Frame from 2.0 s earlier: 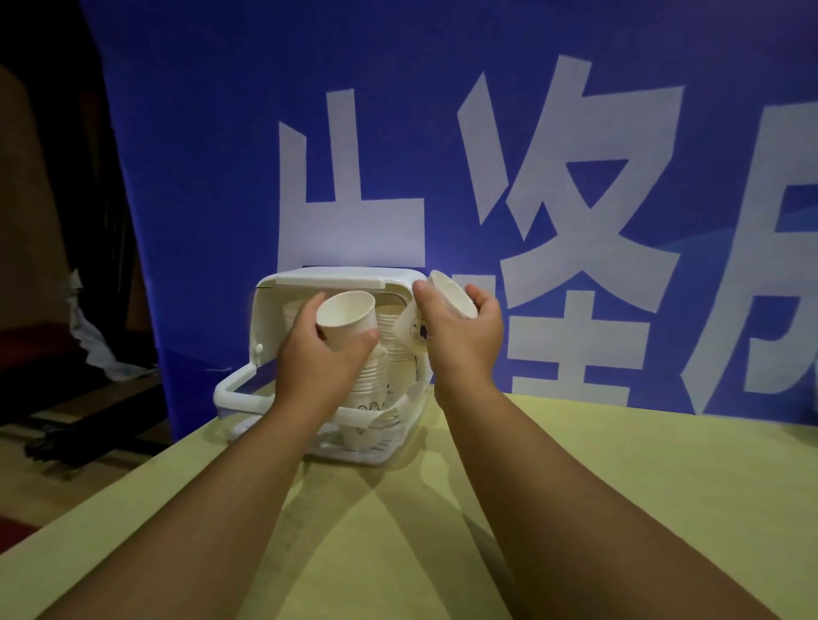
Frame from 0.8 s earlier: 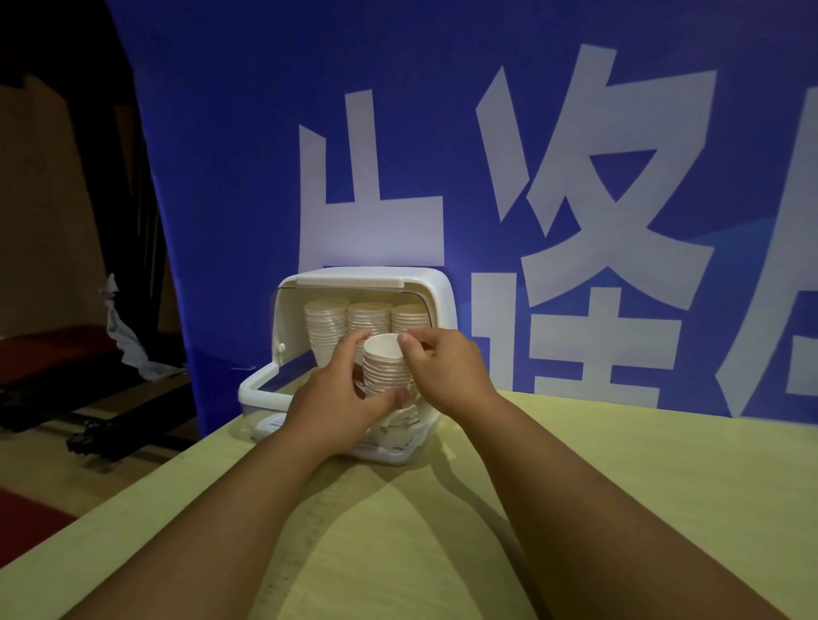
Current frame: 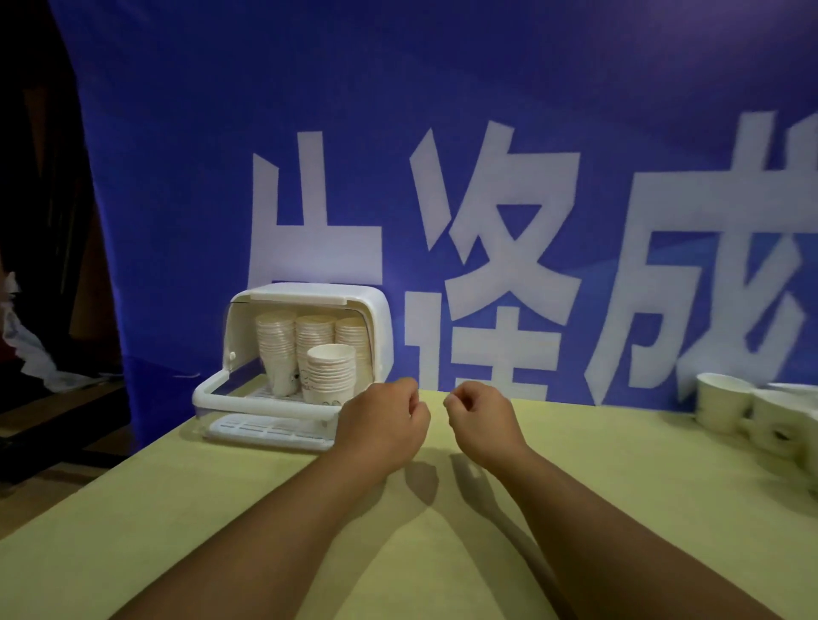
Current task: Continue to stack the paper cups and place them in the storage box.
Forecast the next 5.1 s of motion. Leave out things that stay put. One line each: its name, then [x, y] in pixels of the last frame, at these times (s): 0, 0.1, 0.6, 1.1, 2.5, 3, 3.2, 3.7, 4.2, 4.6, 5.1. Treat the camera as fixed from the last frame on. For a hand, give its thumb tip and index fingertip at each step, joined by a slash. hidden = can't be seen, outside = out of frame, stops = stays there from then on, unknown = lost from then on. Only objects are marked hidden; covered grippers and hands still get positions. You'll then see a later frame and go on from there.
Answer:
paper cup with bear print: hidden hidden outside outside [498, 422] [319, 328] [304, 322] [321, 323] [333, 353] [333, 354] hidden
paper cup with percent sign: hidden hidden outside outside [601, 415] [424, 343] [394, 325] [389, 330] [386, 328] [369, 313] [347, 318]
left hand: [422, 394]/[413, 409] [461, 412]/[453, 428] [781, 584]/[774, 558] outside [499, 406]/[480, 417] [307, 315]/[305, 334] [291, 318]/[294, 334] [311, 318]/[308, 329] [352, 357]/[330, 338] [351, 375]/[322, 327] [347, 379]/[307, 326]
right hand: [448, 395]/[445, 404] [486, 406]/[483, 416] outside outside [644, 425]/[625, 421] [440, 338]/[438, 347] [408, 317]/[407, 331] [399, 324]/[406, 326] [392, 319]/[411, 314] [371, 308]/[400, 289] [344, 315]/[369, 289]

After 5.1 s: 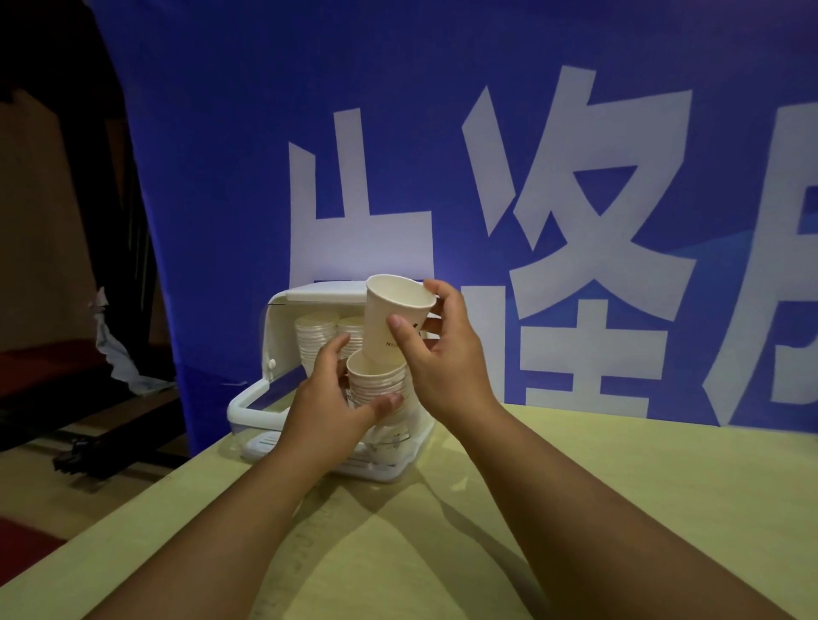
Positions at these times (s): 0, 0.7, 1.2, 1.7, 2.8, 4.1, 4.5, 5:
paper cup with percent sign: [395, 318] [380, 360] hidden hidden hidden hidden hidden hidden
paper cup with percent sign: outside outside outside outside outside [578, 462] [392, 323] [367, 332]
white printed paper cup: hidden hidden hidden hidden hidden [717, 472] [489, 336] [444, 302]
left hand: [397, 393]/[349, 329] [385, 383]/[357, 334] [361, 359]/[361, 378] [526, 470]/[510, 498] outside [643, 466]/[569, 428] [422, 318]/[362, 279] [388, 329]/[349, 294]
right hand: [391, 314]/[421, 281] [407, 350]/[399, 350] [440, 376]/[432, 380] [595, 444]/[585, 456] unknown

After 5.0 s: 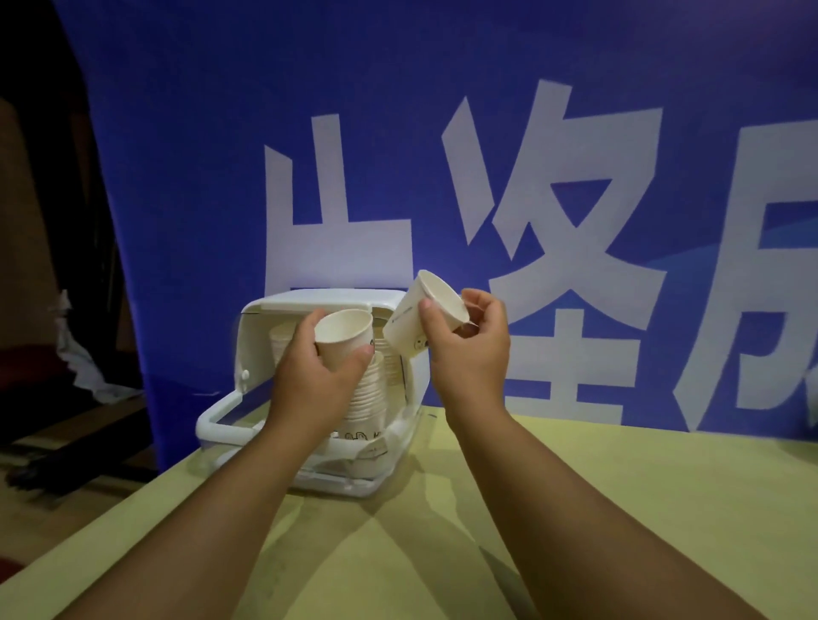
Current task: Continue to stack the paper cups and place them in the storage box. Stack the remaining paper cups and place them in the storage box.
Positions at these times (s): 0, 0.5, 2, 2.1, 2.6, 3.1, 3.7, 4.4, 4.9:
stack of paper cups: [363, 403] [363, 403] [318, 388] [310, 387] [295, 385] stops
paper cup with percent sign: [345, 343] [364, 365] hidden hidden hidden hidden hidden hidden hidden
white printed paper cup: [423, 314] [396, 318] hidden hidden hidden hidden hidden hidden hidden
left hand: [365, 341]/[326, 304] [379, 396]/[350, 336] [331, 414]/[305, 352] [321, 409]/[294, 353] [305, 389]/[279, 358] [332, 400]/[320, 418] outside outside outside
right hand: [428, 297]/[463, 286] [399, 303]/[429, 276] [347, 403]/[336, 369] [338, 407]/[330, 376] [308, 395]/[308, 375] [375, 392]/[369, 397] outside outside outside

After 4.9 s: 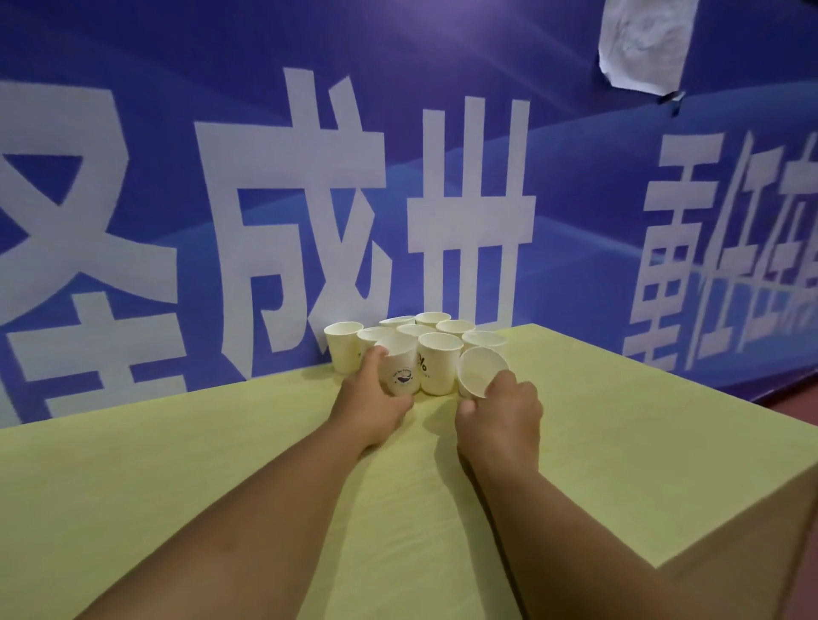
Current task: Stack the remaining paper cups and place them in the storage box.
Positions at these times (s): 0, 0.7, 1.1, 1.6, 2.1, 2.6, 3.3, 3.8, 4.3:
paper cup with round logo: [399, 364] [256, 426] [15, 499] outside outside outside outside hidden hidden
paper cup with round logo: [482, 373] [406, 397] [169, 428] outside outside outside outside outside outside
left hand: [410, 394]/[388, 350] [275, 438]/[226, 454] [46, 478]/outside outside outside outside outside outside [152, 544]/[160, 541]
right hand: [477, 397]/[492, 392] [390, 408]/[423, 413] [149, 432]/[194, 421] outside outside outside outside outside [253, 475]/[271, 459]

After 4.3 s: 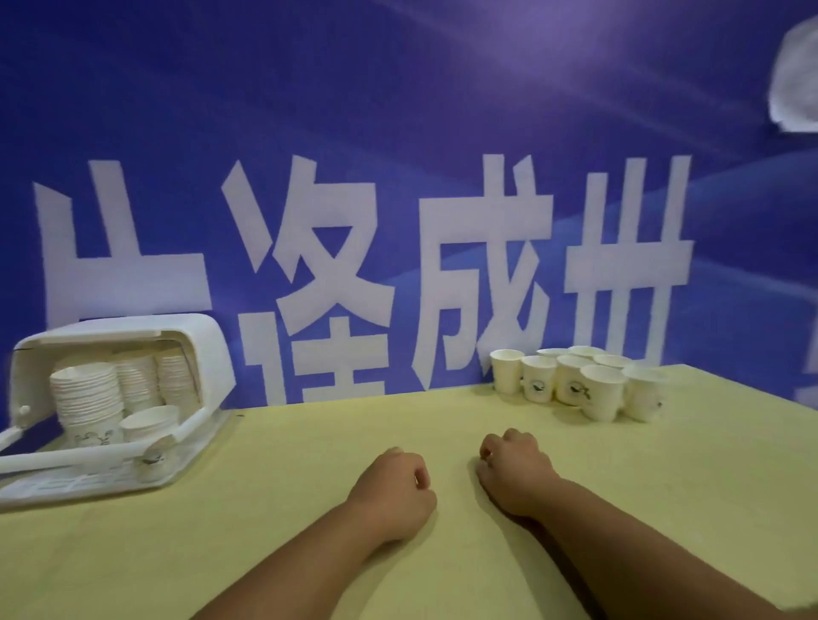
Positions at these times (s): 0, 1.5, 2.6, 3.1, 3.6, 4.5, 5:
paper cup with round logo: [538, 377] [499, 393] [183, 396] [100, 368] [83, 376] [151, 419] [147, 427]
paper cup with percent sign: [602, 391] [587, 383] [249, 388] [195, 365] [189, 372] [179, 360] [143, 387]
left hand: [427, 490]/[429, 489] [494, 409]/[490, 394] [201, 394]/[164, 383] [94, 364]/[57, 352] [81, 370]/[42, 359] [169, 426]/[148, 399] [171, 433]/[125, 386]
right hand: [476, 458]/[480, 450] [573, 398]/[595, 386] [238, 383]/[282, 358] [195, 351]/[242, 341] [184, 363]/[225, 349] [171, 354]/[216, 329] [133, 374]/[184, 336]

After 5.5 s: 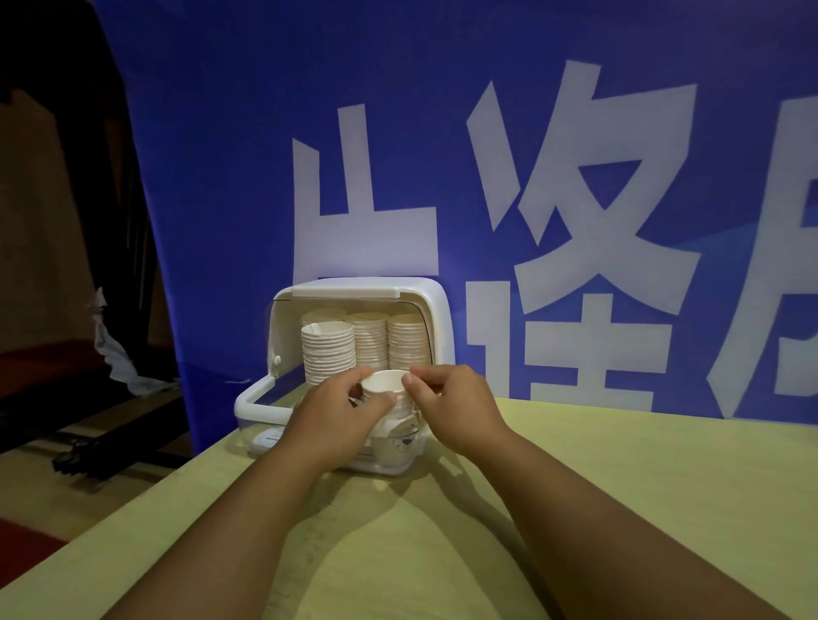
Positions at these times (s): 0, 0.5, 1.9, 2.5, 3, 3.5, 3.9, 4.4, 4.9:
paper cup with percent sign: [387, 389] hidden hidden hidden hidden [409, 399] hidden hidden hidden
paper cup with round logo: outside outside outside outside outside [587, 433] [430, 341] [375, 349] [389, 390]
paper cup with round logo: outside outside outside outside outside [710, 414] [516, 342] [445, 321] [418, 323]
left hand: [391, 391]/[375, 364] [411, 383]/[405, 401] outside outside outside [642, 458]/[582, 469] [455, 350]/[400, 312] [394, 354]/[357, 316] [418, 407]/[380, 361]
right hand: [407, 373]/[407, 362] [460, 393]/[453, 400] outside outside outside [669, 436]/[712, 440] [508, 334]/[527, 349] [447, 306]/[482, 297] [407, 316]/[443, 289]

